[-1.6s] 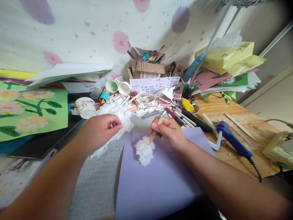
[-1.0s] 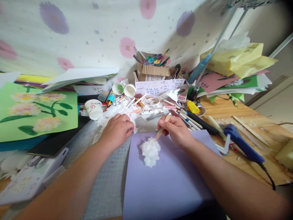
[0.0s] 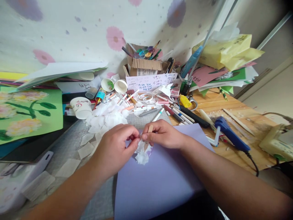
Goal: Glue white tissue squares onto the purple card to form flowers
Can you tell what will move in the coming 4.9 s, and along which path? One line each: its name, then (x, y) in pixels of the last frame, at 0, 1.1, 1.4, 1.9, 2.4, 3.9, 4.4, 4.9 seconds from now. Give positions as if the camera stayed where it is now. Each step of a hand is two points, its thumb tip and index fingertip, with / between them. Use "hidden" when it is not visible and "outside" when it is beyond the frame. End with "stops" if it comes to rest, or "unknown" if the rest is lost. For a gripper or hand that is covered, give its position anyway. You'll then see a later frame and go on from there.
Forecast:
wooden craft stick: (148, 137) (152, 138) (145, 142) (159, 120) (166, 148) (170, 139) (171, 139) (183, 138)
white tissue square: (141, 140) (144, 146) hidden hidden hidden hidden hidden hidden
left hand: (136, 138)/(137, 141) (134, 130)/(137, 132) (132, 129)/(135, 131) (142, 140)/(144, 143) (144, 153)/(144, 159) (108, 139)/(116, 136) (113, 126)/(116, 128) (144, 150)/(140, 156)
right hand: (140, 140)/(149, 143) (147, 139)/(155, 144) (139, 149)/(146, 153) (163, 109)/(166, 119) (162, 150)/(162, 151) (169, 135)/(169, 141) (170, 134)/(169, 140) (183, 134)/(180, 140)

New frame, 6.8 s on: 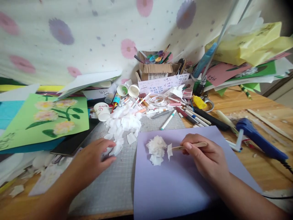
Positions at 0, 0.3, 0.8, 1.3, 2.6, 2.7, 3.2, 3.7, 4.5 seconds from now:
wooden craft stick: (188, 146) (188, 145) (176, 152) (182, 150) (180, 144) (179, 144) (175, 148) (183, 143) (185, 142)
white tissue square: (170, 151) (172, 154) (164, 152) (163, 153) hidden hidden hidden hidden hidden
white tissue square: hidden (118, 145) (118, 145) (114, 147) (169, 148) (168, 149) (165, 153) stops
left hand: (114, 155)/(115, 147) (115, 147)/(115, 146) (115, 144)/(114, 148) (112, 145)/(112, 148) (161, 145)/(161, 151) (161, 145)/(161, 150) (159, 149)/(160, 154) (139, 139)/(140, 143) (123, 152)/(131, 147)
right hand: (185, 144)/(183, 149) (183, 141)/(184, 151) (170, 154)/(169, 158) (180, 146)/(180, 155) (176, 142)/(176, 149) (174, 142)/(174, 149) (171, 147)/(171, 155) (179, 138)/(183, 149) (181, 137)/(187, 148)

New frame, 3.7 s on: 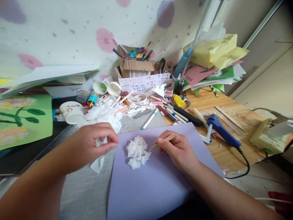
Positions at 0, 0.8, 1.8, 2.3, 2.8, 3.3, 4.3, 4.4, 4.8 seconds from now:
wooden craft stick: (161, 142) (164, 142) (159, 145) (161, 144) (154, 148) (153, 150) (158, 142) (156, 144) (155, 145)
white tissue square: hidden hidden (147, 148) (144, 150) (144, 151) (141, 154) hidden hidden hidden
left hand: (116, 143)/(116, 148) (97, 160)/(108, 153) (143, 147)/(141, 150) (140, 150)/(140, 154) (139, 151)/(139, 154) (132, 139)/(136, 140) (145, 156)/(145, 161) (143, 158)/(143, 165) (137, 154)/(138, 160)
right hand: (158, 138)/(162, 148) (160, 137)/(165, 148) (153, 146)/(159, 156) (159, 139)/(158, 147) (150, 146)/(154, 155) (148, 149)/(150, 156) (153, 141)/(153, 149) (152, 142)/(153, 150) (149, 144)/(149, 151)

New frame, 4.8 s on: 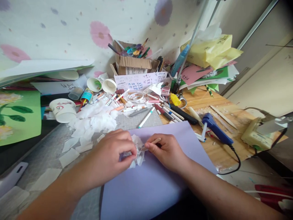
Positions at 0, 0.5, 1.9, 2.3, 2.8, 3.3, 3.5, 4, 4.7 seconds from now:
wooden craft stick: (151, 144) (154, 142) (156, 139) (157, 139) (156, 139) (155, 141) (158, 139) (148, 146) (155, 139)
left hand: (132, 153)/(134, 159) (136, 150)/(139, 150) (104, 133)/(107, 133) (103, 126)/(109, 119) (112, 124)/(112, 126) (138, 149)/(137, 153) (139, 154)/(137, 156) (130, 149)/(132, 149) (125, 139)/(127, 142)
right hand: (145, 143)/(145, 150) (149, 140)/(152, 149) (153, 135)/(155, 143) (154, 135)/(155, 143) (153, 135)/(153, 143) (149, 140)/(153, 150) (155, 135)/(155, 143) (142, 146)/(144, 153) (153, 135)/(155, 145)

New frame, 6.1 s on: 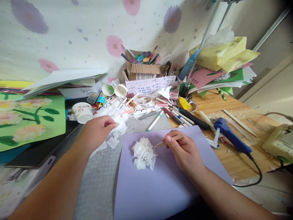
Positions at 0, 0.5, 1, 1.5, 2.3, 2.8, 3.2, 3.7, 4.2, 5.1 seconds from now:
wooden craft stick: (168, 141) (168, 141) (167, 142) (162, 145) (162, 145) (158, 146) (161, 143) (164, 141) (162, 145) (162, 146)
white tissue square: hidden hidden (127, 127) (147, 137) (151, 149) (149, 149) hidden hidden hidden hidden
left hand: (117, 124)/(114, 127) (113, 132)/(117, 124) (127, 127)/(126, 129) (141, 139)/(142, 143) (148, 153)/(147, 157) (146, 149)/(147, 151) (146, 153)/(148, 156) (146, 155)/(148, 160) (146, 156)/(150, 152) (118, 131)/(121, 126)
right hand: (166, 137)/(166, 146) (165, 137)/(167, 146) (164, 137)/(164, 147) (157, 143)/(161, 154) (158, 142)/(159, 151) (152, 145)/(153, 153) (157, 140)/(161, 150) (160, 136)/(163, 146) (156, 144)/(159, 153) (158, 143)/(161, 153)

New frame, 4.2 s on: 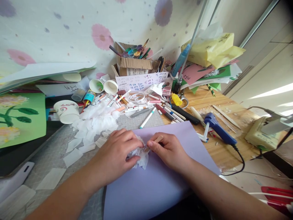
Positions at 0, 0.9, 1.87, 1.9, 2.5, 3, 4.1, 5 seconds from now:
left hand: (137, 155)/(142, 151) (108, 130)/(111, 125) (140, 147)/(141, 152) (140, 147)/(141, 152) (142, 150)/(141, 156) (135, 141)/(136, 143) (139, 153)/(144, 158) (134, 150)/(141, 154)
right hand: (148, 142)/(150, 151) (149, 141)/(152, 150) (150, 140)/(154, 151) (151, 139)/(155, 150) (149, 139)/(149, 149) (146, 142)/(148, 150) (150, 136)/(149, 145) (150, 138)/(153, 148)

